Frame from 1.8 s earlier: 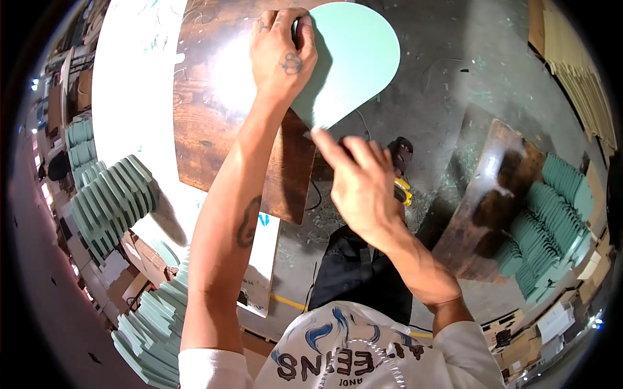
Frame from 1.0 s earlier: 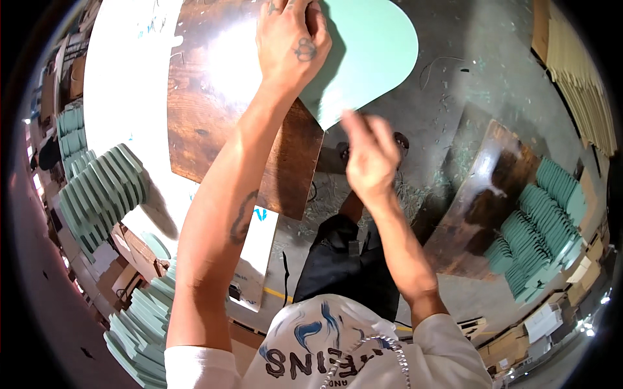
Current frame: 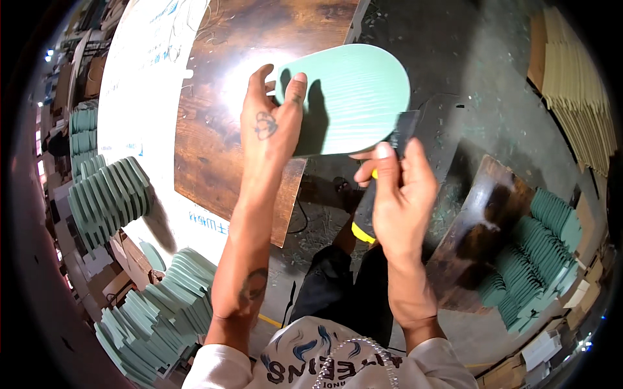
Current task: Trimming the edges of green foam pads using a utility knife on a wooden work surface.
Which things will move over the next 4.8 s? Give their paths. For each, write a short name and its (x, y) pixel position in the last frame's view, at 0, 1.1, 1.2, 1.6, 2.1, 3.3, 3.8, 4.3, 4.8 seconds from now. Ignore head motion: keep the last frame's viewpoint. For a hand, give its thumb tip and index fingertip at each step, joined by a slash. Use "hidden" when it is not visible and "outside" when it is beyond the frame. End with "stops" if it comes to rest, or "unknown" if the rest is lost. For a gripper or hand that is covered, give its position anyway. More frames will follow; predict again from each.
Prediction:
green arch-shaped foam pad: (336, 102) (301, 134) (302, 134) (302, 134) (301, 134) (304, 129) stops
yellow and black utility knife: (380, 180) (363, 99) (363, 97) (362, 97) hidden (336, 222) (374, 146) (362, 129) (366, 118)
left hand: (298, 78)/(267, 71) (317, 92)/(315, 76) (318, 92)/(315, 75) (318, 90)/(315, 75) (308, 93)/(313, 77) (304, 81)/(309, 73) (304, 78)/(309, 72) (304, 85)/(309, 74) (299, 90)/(303, 74)
right hand: (379, 147)/(375, 152) (351, 84)/(343, 64) (351, 84)/(343, 63) (352, 86)/(340, 62) (367, 155)/(340, 136) (308, 207)/(301, 182) (361, 136)/(366, 129) (349, 127)/(355, 124) (350, 117)/(352, 109)

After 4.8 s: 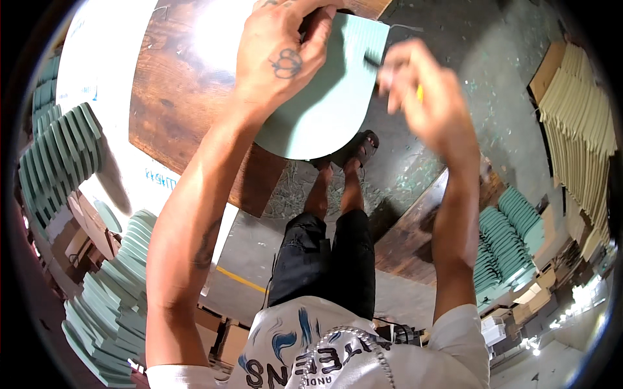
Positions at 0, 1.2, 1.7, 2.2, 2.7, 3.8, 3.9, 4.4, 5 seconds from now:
green arch-shaped foam pad: (317, 80) (311, 71) (311, 74) (319, 78) (296, 60) (284, 37) (283, 39) (287, 44) (287, 47)
yellow and black utility knife: (401, 82) (345, 164) (336, 186) (374, 180) (352, 255) (368, 141) (373, 142) (382, 141) (378, 106)
left hand: (323, 24)/(332, 6) (320, 10)/(327, 1) (322, 9)/(328, 2) (355, 19)/outside (291, 113)/(343, 72) outside outside outside outside
right hand: (382, 75)/(385, 66) (324, 152)/(334, 140) (300, 163)/(301, 151) (406, 146)/(387, 137) (364, 228)/(348, 219) (366, 175)/(381, 145) (372, 177)/(388, 147) (386, 174)/(396, 142) (387, 140)/(393, 106)

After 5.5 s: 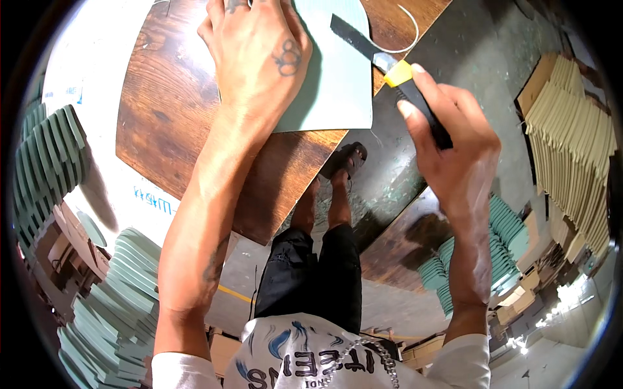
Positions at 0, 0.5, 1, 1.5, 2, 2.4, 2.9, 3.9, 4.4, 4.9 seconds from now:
green arch-shaped foam pad: (302, 60) (277, 59) (284, 58) (280, 62) (278, 55) (278, 48) (272, 45) (279, 49) (275, 48) (282, 46)
yellow and black utility knife: (395, 73) (386, 106) (390, 122) (400, 84) (406, 26) (412, 90) (400, 37) (405, 75) outside (405, 28)
left hand: (277, 2)/outside (307, 13)/outside (285, 19)/outside (274, 25)/outside (288, 19)/outside (289, 22)/outside (277, 27)/outside (266, 19)/(223, 1) (259, 19)/outside (268, 18)/outside
right hand: (407, 106)/(414, 73) (390, 141)/(402, 107) (389, 160)/(407, 124) (403, 122)/(415, 88) (425, 56)/(419, 18) (418, 126)/(426, 88) (414, 64)/(412, 28) (415, 109)/(414, 69) (359, 20)/outside (422, 55)/(414, 15)

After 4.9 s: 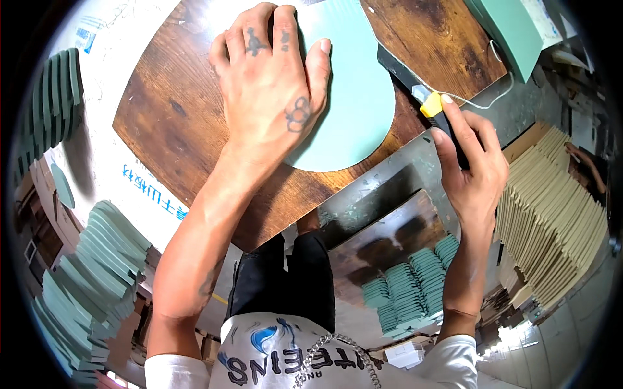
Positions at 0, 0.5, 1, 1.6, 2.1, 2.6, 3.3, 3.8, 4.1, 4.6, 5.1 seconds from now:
green arch-shaped foam pad: (319, 83) (318, 82) (317, 82) (315, 93) (337, 127) (347, 124) (343, 124) (341, 125) (349, 139) (344, 141) (343, 139)
yellow and black utility knife: (430, 105) (422, 85) (410, 59) (444, 83) (399, 189) (443, 129) (409, 185) (384, 219) (436, 148) (414, 213) (374, 249)
left hand: (316, 47)/(288, 6) (322, 51)/(291, 11) (303, 50)/(279, 13) (345, 74)/(363, 46) (323, 91)/(311, 37) (360, 95)/(380, 52) (359, 94)/(378, 50) (364, 96)/(366, 46) (333, 99)/(372, 63) (332, 99)/(368, 62) (337, 93)/(367, 57)
right hand: (433, 132)/(444, 99) (427, 111)/(433, 78) (418, 86)/(421, 55) (427, 104)/(455, 81) (405, 192)/(385, 178) (439, 121)/(450, 93) (390, 171)/(390, 156) (366, 186)/(384, 175) (426, 121)/(413, 98) (396, 201)/(378, 195) (363, 237)/(349, 237)

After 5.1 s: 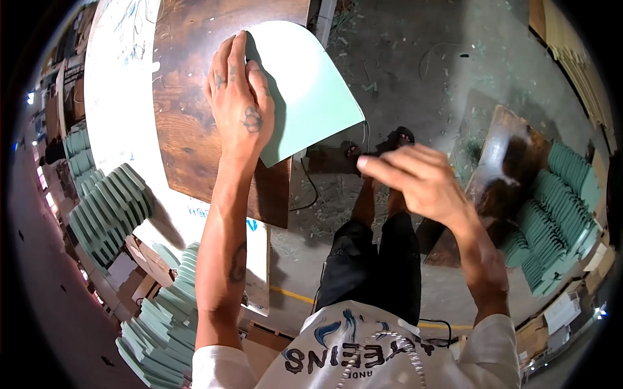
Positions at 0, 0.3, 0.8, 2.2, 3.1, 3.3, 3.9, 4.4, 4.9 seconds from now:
green arch-shaped foam pad: (294, 90) (290, 85) (292, 101) (299, 98) (280, 114) (275, 122) (285, 132) stops
yellow and black utility knife: (409, 170) (356, 49) (384, 160) (360, 132) (354, 178) (350, 146) (380, 144) (380, 125) (375, 130)
left hand: (252, 69)/(243, 37) (252, 76)/(216, 69) (271, 74)/(261, 42) (262, 68)/(247, 40) (266, 95)/(262, 60) (267, 100)/(271, 67) (280, 94)/(272, 73) (264, 93)/(253, 79) (249, 96)/(237, 89)
right hand: (396, 164)/(356, 167) (350, 36)/(333, 8) (343, 166)/(348, 159) (355, 128)/(332, 110) (355, 152)/(355, 119) (350, 136)/(337, 106) (355, 150)/(319, 158) (349, 126)/(320, 125) (350, 125)/(316, 117)

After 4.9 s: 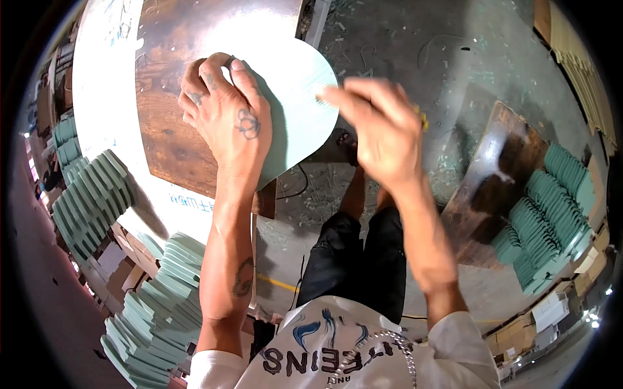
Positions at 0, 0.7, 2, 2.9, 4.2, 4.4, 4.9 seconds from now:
yellow and black utility knife: (382, 110) hidden (388, 142) (348, 191) (376, 159) (381, 153) (394, 143)
left hand: (238, 67)/(226, 60) (241, 64)/(227, 58) (252, 64)/(239, 61) (237, 86)/(212, 72) (281, 65)/(278, 38) (286, 65)/(283, 38) (286, 66)/(279, 36)
right hand: (351, 104)/(315, 90) (325, 178)/(306, 163) (345, 148)/(323, 123) (336, 176)/(339, 156) (347, 65)/(320, 43) (337, 171)/(320, 163) (344, 161)/(314, 151)

